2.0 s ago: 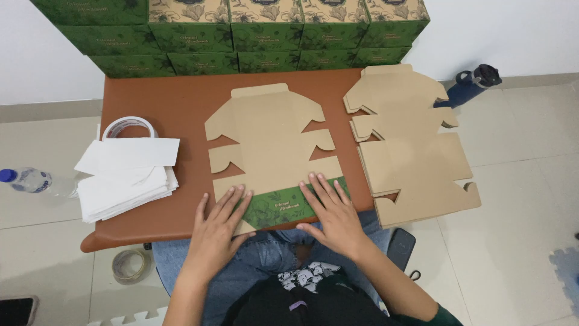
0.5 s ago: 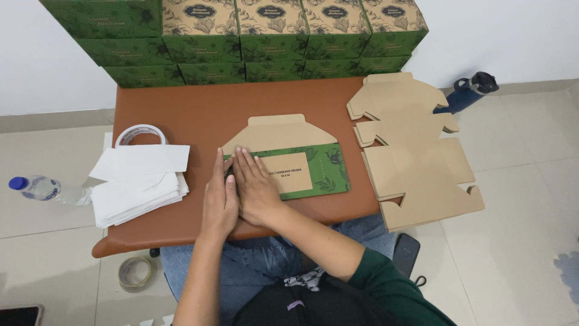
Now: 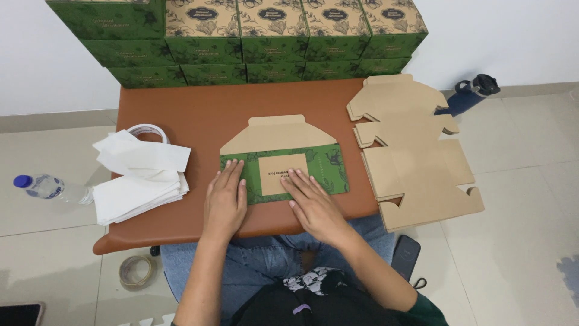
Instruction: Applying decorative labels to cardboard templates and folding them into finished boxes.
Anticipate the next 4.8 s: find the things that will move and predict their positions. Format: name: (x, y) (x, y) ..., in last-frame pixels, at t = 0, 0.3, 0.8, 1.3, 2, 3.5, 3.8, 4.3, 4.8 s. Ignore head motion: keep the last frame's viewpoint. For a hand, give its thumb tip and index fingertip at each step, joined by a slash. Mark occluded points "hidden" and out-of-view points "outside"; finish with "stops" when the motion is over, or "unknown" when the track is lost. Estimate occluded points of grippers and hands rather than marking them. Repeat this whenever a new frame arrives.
green and brown cardboard box template: (282, 165) (285, 168) (273, 173) (278, 179) (283, 173) (301, 167) (300, 169) (301, 169) (305, 168)
left hand: (243, 182)/(242, 162) (252, 200)/(252, 183) (274, 229)/(276, 215) (237, 200)/(225, 197) (221, 192)/(207, 183) (287, 120)/(273, 99) (310, 181)/(300, 153) (300, 170)/(288, 145) (296, 124)/(285, 102)
right hand: (291, 204)/(281, 181) (312, 192)/(295, 177) (267, 200)/(293, 160) (316, 178)/(294, 144) (309, 202)/(299, 189) (319, 178)/(316, 159) (318, 179)/(316, 159) (319, 180)/(317, 160) (326, 177)/(328, 153)

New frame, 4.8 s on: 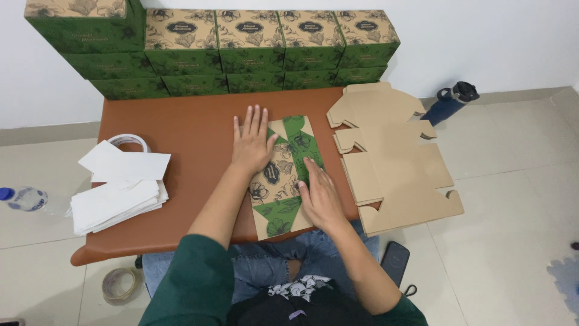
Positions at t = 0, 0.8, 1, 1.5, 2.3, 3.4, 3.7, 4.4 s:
green and brown cardboard box template: (284, 176) (285, 174) (272, 177) (255, 181) (261, 182) (262, 156) (258, 158) (255, 161)
left hand: (275, 133)/(265, 111) (286, 188)/(285, 153) (227, 204)/(213, 162) (210, 219)/(196, 187) (190, 195)/(170, 156) (249, 168)/(254, 151) (281, 212)/(280, 186) (255, 199)/(261, 173)
right hand: (303, 183)/(306, 160) (321, 180)/(320, 162) (315, 180)/(312, 166) (303, 182)/(301, 171) (318, 177)/(316, 162) (314, 213)/(312, 210) (299, 214)/(312, 184) (283, 223)/(275, 212)

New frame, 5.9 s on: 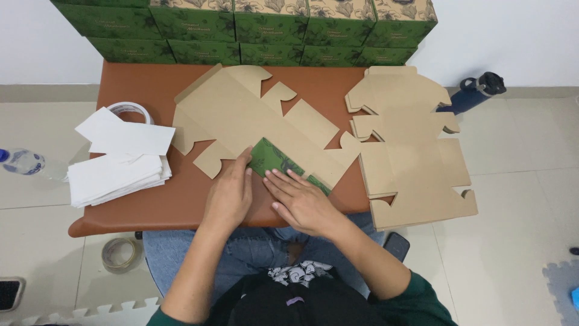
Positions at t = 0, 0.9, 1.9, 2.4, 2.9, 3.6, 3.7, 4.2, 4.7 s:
green and brown cardboard box template: (265, 134) (271, 136) (274, 138) (275, 139) (275, 139) (276, 141) (276, 140) (275, 138) (260, 147)
left hand: (248, 173)/(250, 149) (249, 193)/(217, 165) (247, 166)/(244, 138) (256, 163)/(249, 133) (258, 161)/(250, 141) (259, 162)/(246, 138) (261, 159)/(240, 131) (239, 121)/(211, 102) (241, 166)/(218, 137)
right hand: (273, 203)/(264, 179) (265, 198)/(259, 173) (264, 200)/(259, 174) (262, 200)/(260, 175) (262, 203)/(261, 178) (260, 203)/(261, 176) (260, 203)/(260, 175) (260, 202)/(257, 173) (255, 186)/(245, 169)

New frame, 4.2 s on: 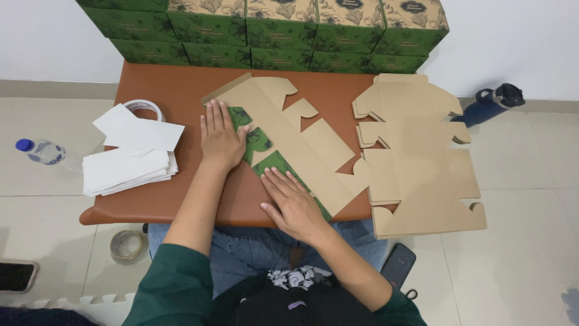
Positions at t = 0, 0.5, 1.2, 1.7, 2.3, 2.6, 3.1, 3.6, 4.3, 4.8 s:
green and brown cardboard box template: (280, 143) (264, 151) (265, 150) (265, 149) (263, 149) (259, 147) (260, 147) (257, 150) stops
left hand: (247, 125)/(221, 105) (245, 168)/(224, 139) (294, 196)/(276, 162) (302, 214)/(281, 168) (300, 214)/(280, 168) (299, 213)/(274, 166) (301, 214)/(276, 172) stops
right hand: (262, 205)/(261, 176) (258, 188)/(249, 171) (324, 204)/(339, 185) (313, 212)/(297, 190) (303, 207)/(313, 178) (303, 204)/(319, 173) (297, 185)/(286, 165) (279, 163)/(274, 137) (274, 144)/(267, 121) (270, 132)/(272, 107)

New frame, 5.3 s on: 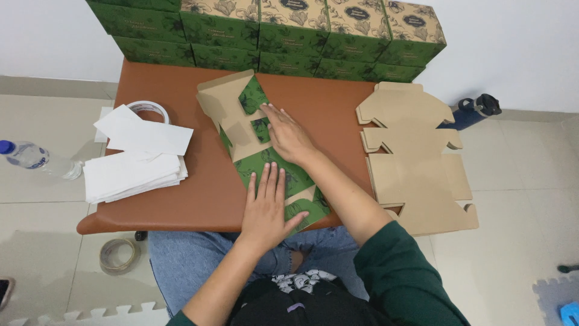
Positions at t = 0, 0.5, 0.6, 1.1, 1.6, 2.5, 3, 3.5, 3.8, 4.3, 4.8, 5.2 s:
green and brown cardboard box template: (263, 152) (261, 150) (261, 152) (266, 150) (278, 152) (273, 149) (271, 150) (270, 150) (271, 149) (314, 155) (295, 155) (294, 152)
left hand: (308, 214)/(282, 172) (309, 213)/(282, 171) (310, 211)/(283, 171) (318, 196)/(290, 163) (295, 180)/(298, 162) (287, 174)/(291, 177) (286, 178)/(290, 181) (290, 178)/(291, 179) (297, 196)/(301, 197) (269, 189)/(277, 191) (279, 219)/(276, 217) (280, 213)/(273, 216)
right hand: (273, 127)/(262, 107) (249, 95)/(245, 81) (248, 98)/(245, 84) (357, 170)/(353, 146) (320, 231)/(332, 223) (310, 200)/(313, 194) (308, 196)/(310, 193) (303, 199)/(302, 195) (353, 180)/(337, 169) (359, 217)/(351, 220) (303, 190)/(289, 176) (301, 194)/(300, 192)

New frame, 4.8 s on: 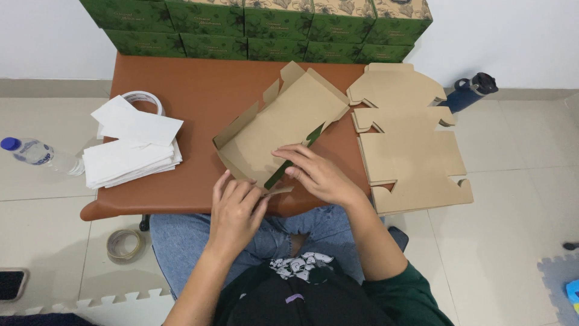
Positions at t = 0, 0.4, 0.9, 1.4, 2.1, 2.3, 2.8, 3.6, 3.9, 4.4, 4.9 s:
left hand: (266, 197)/(263, 195) (267, 191)/(260, 193) (279, 176)/(280, 176) (276, 173)/(276, 171) (272, 173)/(270, 174) (273, 173)/(272, 174) (274, 176)/(273, 175) (291, 197)/(297, 184) (240, 170)/(258, 156) (247, 156)/(248, 157) (256, 163)/(257, 167)
right hand: (287, 165)/(274, 154) (288, 172)/(288, 171) (305, 165)/(287, 168) (334, 141)/(326, 137) (328, 151)/(320, 154) (321, 154)/(312, 158) (303, 161)/(294, 164) (326, 153)/(312, 155) (309, 172)/(302, 158) (288, 185)/(280, 175) (284, 186)/(277, 179)

